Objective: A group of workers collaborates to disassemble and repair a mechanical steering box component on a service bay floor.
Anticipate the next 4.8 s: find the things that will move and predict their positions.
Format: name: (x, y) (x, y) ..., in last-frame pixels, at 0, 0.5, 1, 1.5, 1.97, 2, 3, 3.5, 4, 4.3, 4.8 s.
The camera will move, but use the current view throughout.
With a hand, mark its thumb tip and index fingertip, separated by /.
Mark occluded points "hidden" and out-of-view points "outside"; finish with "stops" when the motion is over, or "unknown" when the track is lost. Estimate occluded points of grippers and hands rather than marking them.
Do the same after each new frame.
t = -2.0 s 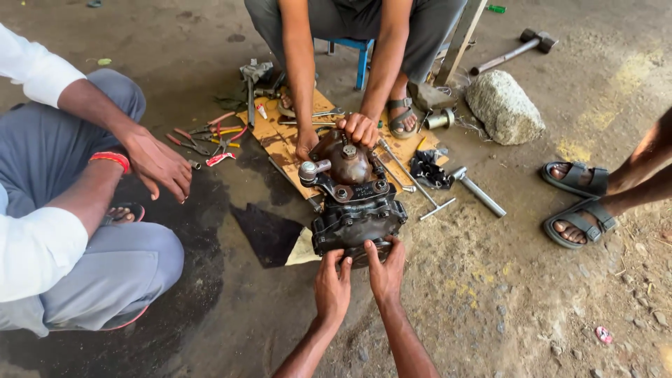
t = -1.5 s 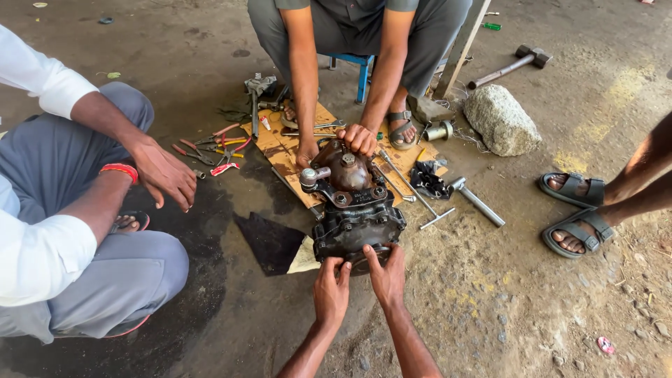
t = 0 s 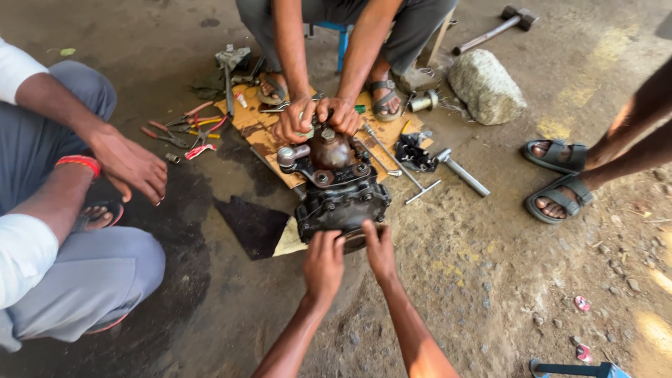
left hand: (342, 239)/(338, 235) (329, 248)/(327, 240) (344, 233)/(342, 225) (332, 238)/(329, 233) (348, 232)/(343, 226) (354, 230)/(348, 223) (360, 180)/(338, 164) (364, 180)/(336, 164) stops
right hand: (370, 222)/(369, 226) (330, 233)/(369, 218) (379, 221)/(371, 228) (339, 231)/(359, 219) (365, 226)/(377, 223) (370, 226)/(375, 225) (346, 222)/(367, 218) (353, 220)/(370, 222) stops

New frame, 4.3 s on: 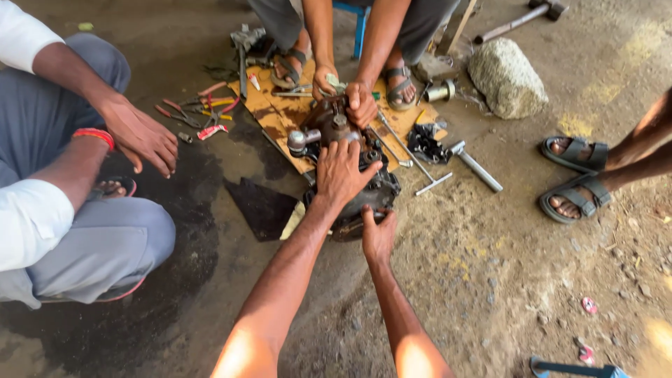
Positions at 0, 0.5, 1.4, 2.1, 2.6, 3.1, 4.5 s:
right hand: (367, 207)/(380, 211) (366, 206)/(381, 211) (364, 209)/(365, 205) (369, 210)/(372, 209) (376, 210)/(374, 216) stops

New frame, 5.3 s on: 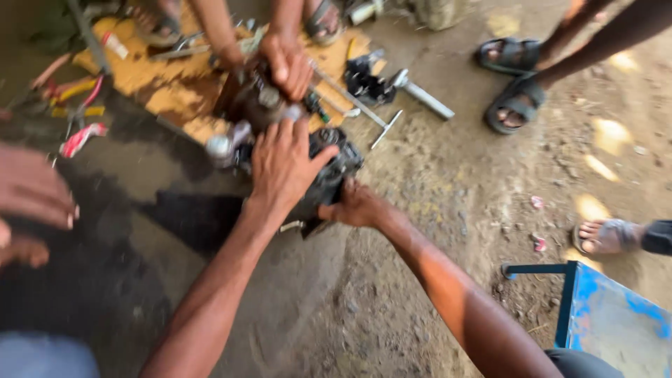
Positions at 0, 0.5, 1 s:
dark metal steering box: (286, 145) (295, 167) (299, 163)
left hand: (338, 149)/(304, 127) (341, 165)/(308, 137) (343, 165)/(314, 146)
right hand: (318, 209)/(350, 177) (326, 223)/(343, 191) (325, 222)/(345, 197)

